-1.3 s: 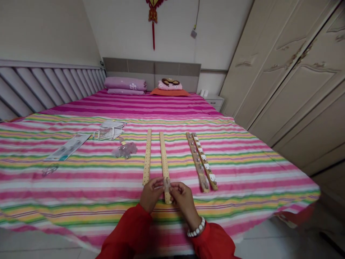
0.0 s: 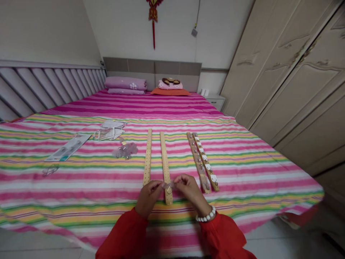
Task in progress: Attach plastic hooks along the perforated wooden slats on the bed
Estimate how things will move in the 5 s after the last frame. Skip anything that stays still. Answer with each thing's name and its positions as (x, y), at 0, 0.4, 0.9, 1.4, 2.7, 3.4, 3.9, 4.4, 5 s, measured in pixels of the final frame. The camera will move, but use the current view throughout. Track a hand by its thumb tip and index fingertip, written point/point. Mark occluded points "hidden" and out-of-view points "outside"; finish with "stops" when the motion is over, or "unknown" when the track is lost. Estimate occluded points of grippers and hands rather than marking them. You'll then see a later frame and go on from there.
left hand: (165, 183)/(166, 185) (167, 189)/(168, 188) (168, 189)/(166, 193) (168, 190)/(165, 195) (168, 185)/(165, 192) (170, 182)/(163, 189) (170, 180)/(163, 189) (139, 160)/(140, 159) (133, 148)/(132, 148)
right hand: (176, 184)/(176, 184) (172, 181)/(172, 179) (171, 184)/(170, 184) (171, 187)/(170, 186) (174, 186)/(174, 192) (168, 192)/(170, 195) (169, 195)/(168, 196) (173, 191)/(171, 195) (176, 181)/(174, 186)

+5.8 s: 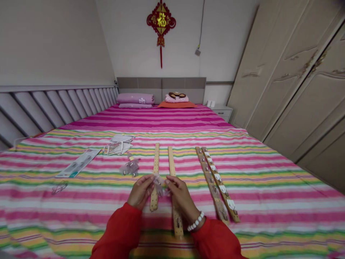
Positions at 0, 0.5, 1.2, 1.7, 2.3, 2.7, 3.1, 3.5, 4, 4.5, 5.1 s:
clear adhesive hook: (160, 181) (174, 182) (181, 190) (175, 193) (178, 194) (176, 194) (176, 196) (176, 196) (176, 197) stops
clear adhesive hook: (160, 191) hidden hidden (130, 190) stops
right hand: (165, 181)/(165, 178) (174, 181)/(174, 185) (184, 188)/(183, 191) (181, 195)/(175, 191) (180, 191)/(179, 188) (180, 191)/(180, 190) (179, 193)/(179, 193) (179, 193)/(178, 193) (178, 194)/(177, 193) (178, 198)/(171, 191) (178, 200)/(175, 194)

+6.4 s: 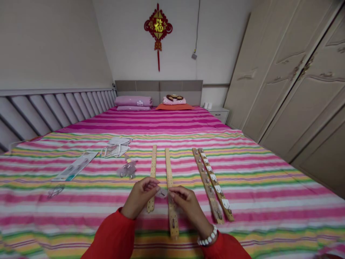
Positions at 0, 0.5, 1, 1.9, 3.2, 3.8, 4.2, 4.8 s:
clear adhesive hook: (162, 194) (173, 184) (171, 181) (171, 184) stops
clear adhesive hook: hidden hidden hidden hidden hidden (126, 168) (128, 167) (164, 179)
left hand: (160, 188)/(159, 185) (172, 181)/(169, 181) (171, 180)/(168, 180) (167, 181)/(168, 179) (163, 185)/(168, 185) (135, 171)/(133, 170) (125, 167)/(125, 169) (162, 174)/(160, 175)
right hand: (171, 194)/(169, 191) (177, 183)/(177, 184) (174, 183)/(175, 185) (173, 184)/(175, 184) (175, 184)/(174, 179) (175, 184)/(173, 183) (174, 185)/(173, 183) (174, 179)/(173, 178)

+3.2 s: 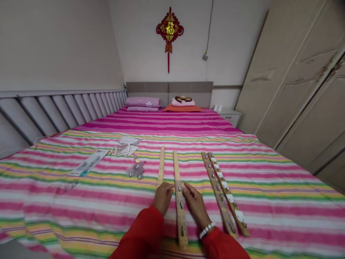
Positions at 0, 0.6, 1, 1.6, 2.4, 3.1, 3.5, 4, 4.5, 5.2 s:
long perforated wooden slat: (179, 191) (179, 191) (179, 191) (179, 191) (179, 191) (179, 191) (179, 191) (179, 191) (179, 191) (181, 202)
clear adhesive hook: hidden (135, 167) (136, 167) (173, 182) (178, 173) (177, 174) (178, 176) (177, 176) (177, 175) (179, 188)
left hand: (171, 188)/(175, 188) (143, 172)/(141, 170) (134, 167)/(133, 168) (171, 177)/(168, 178) (177, 170)/(175, 171) (175, 173)/(175, 172) (174, 174)/(178, 172) (176, 175)/(179, 177) (175, 177)/(178, 173) (177, 191)/(182, 190)
right hand: (183, 188)/(182, 182) (183, 189)/(181, 186) (183, 189)/(181, 187) (183, 183)/(181, 182) (180, 173)/(180, 174) (180, 174)/(180, 175) (180, 175)/(179, 169) (180, 175)/(175, 171) (178, 175)/(175, 173) (180, 190)/(182, 196)

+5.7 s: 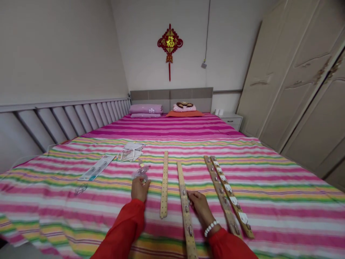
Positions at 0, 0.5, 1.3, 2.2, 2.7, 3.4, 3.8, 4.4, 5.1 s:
clear adhesive hook: (143, 180) (145, 184) (182, 189) (182, 188) (183, 190) (184, 181) (182, 171) (182, 177) (182, 179)
left hand: (148, 180)/(145, 179) (145, 182)/(145, 182) (180, 190)/(179, 184) (178, 183)/(176, 183) (181, 185)/(182, 187) (184, 181)/(182, 181) (183, 172)/(179, 170) (180, 177)/(178, 176) (180, 181)/(178, 177)
right hand: (188, 192)/(185, 193) (187, 193)/(186, 194) (184, 193)/(183, 192) (187, 187)/(187, 188) (184, 191)/(184, 192) (188, 180)/(188, 184) (185, 174)/(186, 176) (184, 177)/(184, 178) (183, 179)/(184, 179)

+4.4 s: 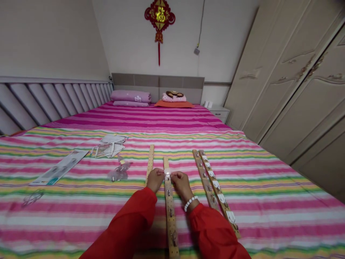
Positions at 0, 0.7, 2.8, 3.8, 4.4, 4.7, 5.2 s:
clear adhesive hook: (168, 176) (168, 178) (169, 192) stops
clear adhesive hook: hidden hidden hidden (159, 180) (166, 164) stops
right hand: (171, 175)/(171, 176) (169, 177)/(170, 176) (172, 176)/(171, 173) (169, 175)/(169, 177) (169, 163)/(171, 164) stops

